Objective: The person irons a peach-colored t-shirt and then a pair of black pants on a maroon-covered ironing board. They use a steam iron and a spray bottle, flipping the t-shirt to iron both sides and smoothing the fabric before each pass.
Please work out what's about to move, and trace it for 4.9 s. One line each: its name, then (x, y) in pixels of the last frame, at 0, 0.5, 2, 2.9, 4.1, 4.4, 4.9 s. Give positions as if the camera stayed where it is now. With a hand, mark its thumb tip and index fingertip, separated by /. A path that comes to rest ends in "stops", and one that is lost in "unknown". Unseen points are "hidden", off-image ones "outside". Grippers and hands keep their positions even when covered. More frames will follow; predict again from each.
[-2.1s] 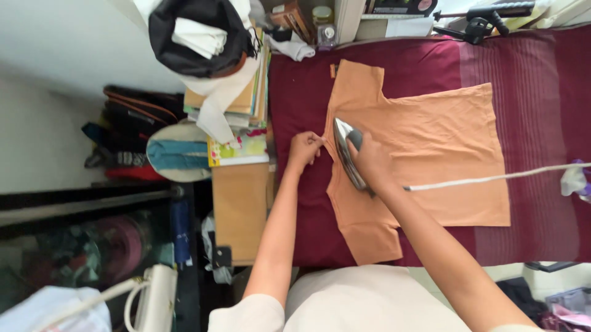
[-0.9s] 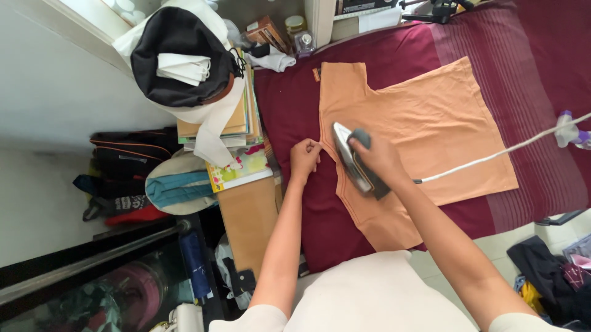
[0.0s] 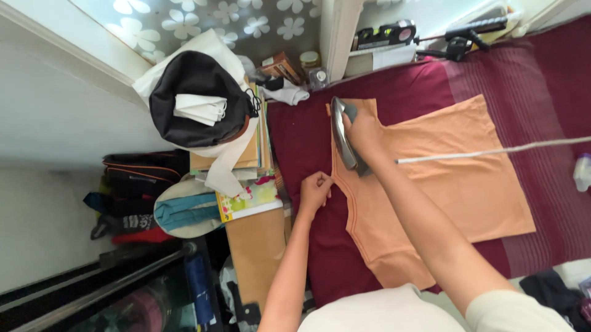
gray and silver steam iron: (348, 136) (362, 182) (373, 161) (361, 135) (417, 137) (423, 131) (437, 190)
peach t-shirt: (429, 180) (424, 184) (420, 179) (420, 178) (465, 183) stops
left hand: (330, 179)/(331, 185) (318, 144)/(316, 148) (363, 99)/(357, 93) (327, 102)/(325, 106) (354, 173)/(338, 150) (356, 174)/(339, 152) (371, 172)/(365, 153)
right hand: (343, 112)/(356, 111) (358, 167)/(370, 171) (373, 149)/(385, 157) (360, 115)/(376, 117) (408, 141)/(423, 132) (414, 137)/(424, 124) (425, 193)/(433, 183)

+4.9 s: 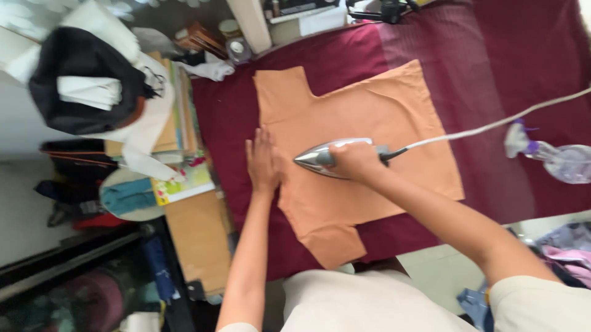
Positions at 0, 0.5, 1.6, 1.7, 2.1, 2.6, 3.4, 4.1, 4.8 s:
gray and silver steam iron: (337, 158) (436, 133) (441, 132) (438, 138) (449, 85) (405, 78) (397, 95) (514, 85) (514, 85)
peach t-shirt: (356, 140) (356, 140) (356, 140) (359, 150) (366, 155) (368, 153) (368, 153) (368, 153) (375, 172)
left hand: (278, 148)/(270, 129) (318, 158)/(295, 138) (374, 84)/(373, 81) (407, 65)/(406, 54) (418, 52)/(413, 51) (297, 155)/(280, 138) (295, 165)/(279, 148) (289, 176)/(267, 170) (304, 226)/(279, 206)
right hand: (326, 162)/(335, 151) (421, 144)/(429, 129) (411, 138)/(421, 128) (411, 151)/(422, 142) (414, 96)/(428, 93) (384, 95)/(388, 82) (376, 99)/(380, 82) (459, 99)/(491, 69) (353, 228)/(353, 225)

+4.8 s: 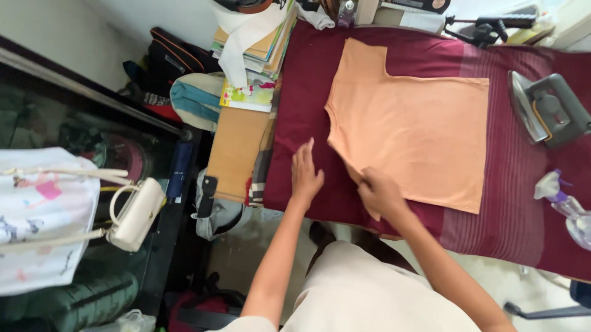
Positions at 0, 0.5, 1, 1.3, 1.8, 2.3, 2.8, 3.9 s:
peach t-shirt: (406, 136) (469, 169) (437, 233) outside outside outside outside outside
left hand: (321, 171)/(312, 140) (370, 191)/(366, 188) outside outside outside outside outside outside
right hand: (364, 184)/(365, 182) (546, 168)/(521, 159) (454, 164)/(442, 170) (398, 272)/(391, 281) outside outside outside outside

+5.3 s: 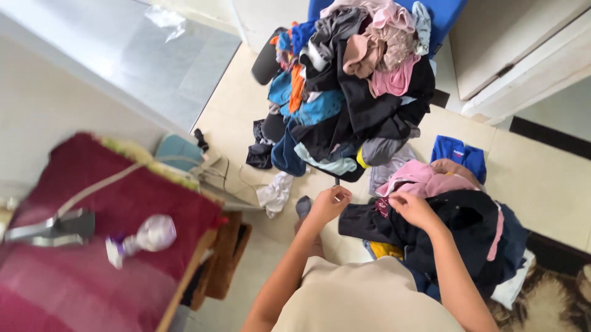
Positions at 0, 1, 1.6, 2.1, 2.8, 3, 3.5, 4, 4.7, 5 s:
black pants: (369, 106) (353, 90) (326, 142) (264, 211) outside outside outside outside (94, 331) outside
clear spray bottle with purple and white nozzle: (146, 238) (146, 238) (146, 238) (146, 238) (146, 238) (146, 238) (146, 238) (146, 238) (145, 203) (46, 299)
left hand: (348, 199)/(348, 195) (351, 148)/(331, 104) (298, 119)/(312, 114) (226, 212)/(231, 195) outside outside outside outside outside outside
right hand: (389, 202)/(389, 198) (425, 57)/(415, 64) (398, 124)/(400, 112) (271, 174)/(248, 166) outside/(126, 331) (186, 320)/(177, 313) (113, 237)/(115, 227) (119, 244)/(131, 228) (152, 216)/(124, 196) (48, 279)/(37, 274)

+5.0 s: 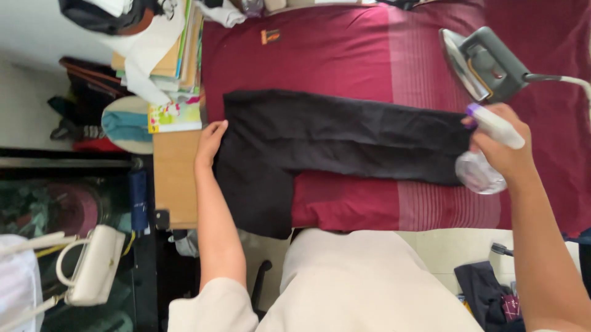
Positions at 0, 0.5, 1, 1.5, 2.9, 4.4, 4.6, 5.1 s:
gray and silver steam iron: (484, 65) (484, 65) (479, 60) (302, 132) (245, 116) (329, 112) (312, 157) (284, 148)
black pants: (314, 138) (320, 139) (317, 140) (305, 146) (312, 144) (318, 139) (316, 137) (301, 133)
clear spray bottle with purple and white nozzle: (484, 159) (497, 191) (512, 180) stops
right hand: (477, 137)/(474, 121) (474, 165)/(472, 151) (482, 75)/(513, 51) (306, 136)/(321, 122) (255, 122)/(272, 109) (345, 114)/(362, 107) (330, 174)/(338, 161) (295, 155)/(309, 144)

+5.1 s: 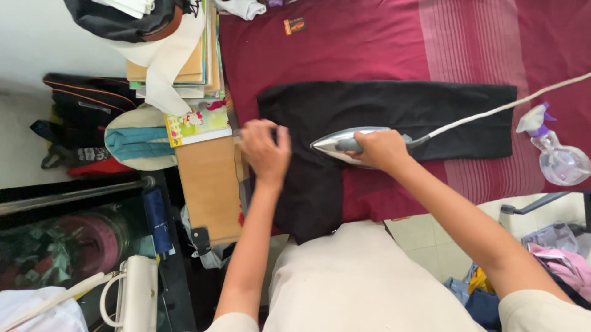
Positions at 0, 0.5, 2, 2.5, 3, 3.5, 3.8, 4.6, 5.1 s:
gray and silver steam iron: (353, 147) (405, 134) (408, 139) (425, 155) (487, 153) (474, 159) (506, 111) (460, 148) (494, 149)
left hand: (284, 131)/(273, 132) (332, 182)/(323, 184) (336, 174)/(328, 183) (335, 172)/(331, 182) (332, 169)/(330, 180) (328, 171)/(327, 182) stops
right hand: (348, 151)/(361, 138) (402, 141)/(414, 127) (403, 145)/(415, 133) (425, 169)/(431, 156) (485, 158)/(499, 148) (469, 165)/(484, 156) (505, 110)/(522, 101) (454, 154)/(469, 141) (489, 152)/(506, 143)

